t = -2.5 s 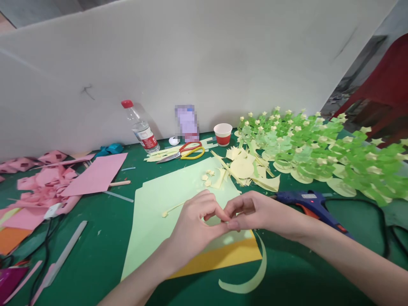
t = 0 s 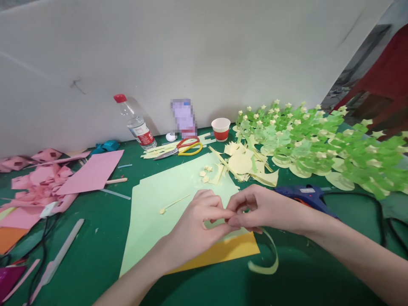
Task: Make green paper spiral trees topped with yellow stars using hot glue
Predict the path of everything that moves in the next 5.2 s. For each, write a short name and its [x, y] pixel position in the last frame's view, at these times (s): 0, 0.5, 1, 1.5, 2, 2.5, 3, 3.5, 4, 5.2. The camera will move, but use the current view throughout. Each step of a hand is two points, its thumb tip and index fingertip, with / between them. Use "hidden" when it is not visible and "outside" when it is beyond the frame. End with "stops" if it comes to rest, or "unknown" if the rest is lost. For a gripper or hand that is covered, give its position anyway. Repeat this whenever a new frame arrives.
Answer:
light green paper strip: [274, 251] [272, 244] [265, 236] [265, 242] [267, 242] [267, 235] [271, 242] [263, 237] [240, 216] [226, 220]
left hand: [239, 224]/[239, 233] [240, 223]/[235, 232] [241, 222]/[238, 226] [238, 215]/[225, 225] [241, 217]/[225, 227] [236, 224]/[239, 229] [237, 222]/[230, 230] [234, 217]/[227, 226] [242, 224]/[226, 233] [232, 216]/[223, 226]

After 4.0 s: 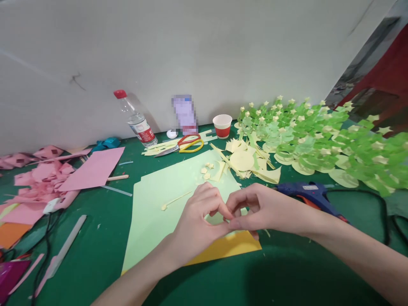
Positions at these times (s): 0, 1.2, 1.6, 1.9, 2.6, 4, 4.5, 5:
light green paper strip: [242, 212] [228, 217] [230, 218] [225, 215] [247, 217] [246, 214] [242, 209] [241, 214]
left hand: [245, 220]/[228, 229] [235, 212]/[225, 222] [231, 215]/[235, 225] [242, 215]/[234, 223] [242, 229]/[246, 238] [243, 226]/[245, 232] [240, 221]/[239, 227] [245, 224]/[243, 233]
right hand: [226, 230]/[226, 230] [225, 222]/[227, 223] [228, 228]/[226, 227] [223, 224]/[226, 225] [233, 236]/[243, 239] [234, 232]/[237, 231] [233, 226]/[232, 225] [235, 230]/[236, 230]

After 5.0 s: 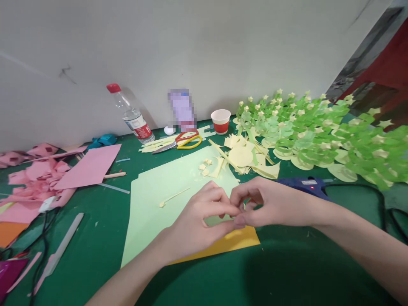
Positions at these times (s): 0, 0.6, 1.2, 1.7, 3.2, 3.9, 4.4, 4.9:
light green paper strip: [240, 211] [245, 212] [228, 215] [232, 206] [240, 192] [248, 211] [233, 203] [239, 191]
left hand: [244, 220]/[242, 229] [241, 225]/[239, 236] [230, 212]/[232, 224] [230, 209]/[225, 215] [204, 182]/[200, 187] [229, 212]/[224, 219] [205, 199]/[202, 209] [199, 191]/[198, 162]
right hand: [233, 226]/[234, 226] [234, 237]/[239, 234] [225, 223]/[226, 222] [230, 216]/[223, 205] [259, 208]/[295, 208] [237, 224]/[253, 218] [253, 214]/[288, 203] [254, 204]/[282, 201]

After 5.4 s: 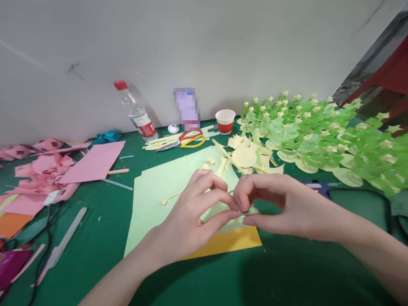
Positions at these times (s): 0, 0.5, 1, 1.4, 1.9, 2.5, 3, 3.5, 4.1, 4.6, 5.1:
light green paper strip: [245, 212] [236, 205] [251, 199] [247, 214] [241, 210] [235, 202] [234, 198] [234, 190] [244, 200] [237, 202] hidden
left hand: [236, 212]/[235, 216] [221, 201]/[220, 209] [210, 191]/[217, 172] [242, 218]/[239, 214] [231, 208]/[229, 215] [227, 202]/[223, 210] [222, 197]/[219, 205] [215, 190]/[215, 197] [230, 197]/[241, 186] [236, 205]/[228, 210] [275, 302]/[279, 301]
right hand: [243, 223]/[248, 219] [260, 213]/[280, 211] [269, 209]/[291, 209] [247, 220]/[257, 216] [256, 223]/[282, 219] [253, 201]/[264, 193] [260, 196]/[268, 191] [266, 186]/[272, 188] [246, 198]/[247, 204] [239, 183]/[238, 188] [184, 193]/[184, 196]

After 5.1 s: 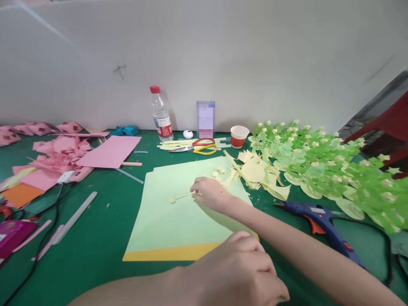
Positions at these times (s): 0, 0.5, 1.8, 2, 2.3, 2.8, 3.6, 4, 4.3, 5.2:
light green paper strip: hidden hidden [255, 248] [255, 254] [251, 250] [249, 248] [246, 244] stops
yellow stick topped with a star: [182, 196] [214, 170] [260, 205] [259, 210] [256, 213] [253, 213] [249, 208] stops
blue hot glue gun: [317, 216] [317, 216] [317, 216] [317, 216] [317, 216] [345, 208] [296, 209] [296, 208] [301, 209] [306, 208]
left hand: [281, 305]/outside [255, 248]/[267, 257] [272, 239]/[276, 248] [270, 239]/[274, 247] [267, 238]/[268, 244] [264, 238]/[265, 243] [261, 237]/[266, 239] stops
right hand: [195, 194]/[193, 198] [216, 174]/[214, 177] [257, 212]/[261, 217] [274, 213]/[270, 217] [333, 232]/[337, 228] [338, 225]/[346, 221] [285, 229]/[303, 237] [286, 226]/[302, 236] [288, 230]/[308, 240] [293, 225]/[322, 236]

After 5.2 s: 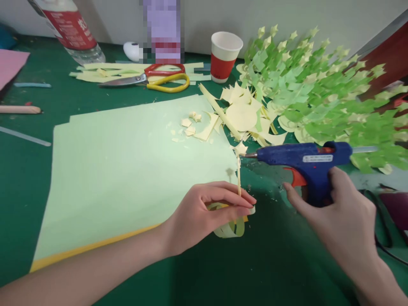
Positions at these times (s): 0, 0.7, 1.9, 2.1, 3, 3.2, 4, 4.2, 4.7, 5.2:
light green paper strip: [231, 228] [255, 205] hidden hidden hidden hidden hidden hidden hidden hidden
yellow stick topped with a star: [239, 174] [243, 137] hidden hidden hidden hidden hidden hidden hidden hidden
left hand: [250, 212]/[262, 215] [268, 182]/[273, 195] unknown
right hand: [287, 184]/[327, 196] [350, 170]/[312, 182] unknown

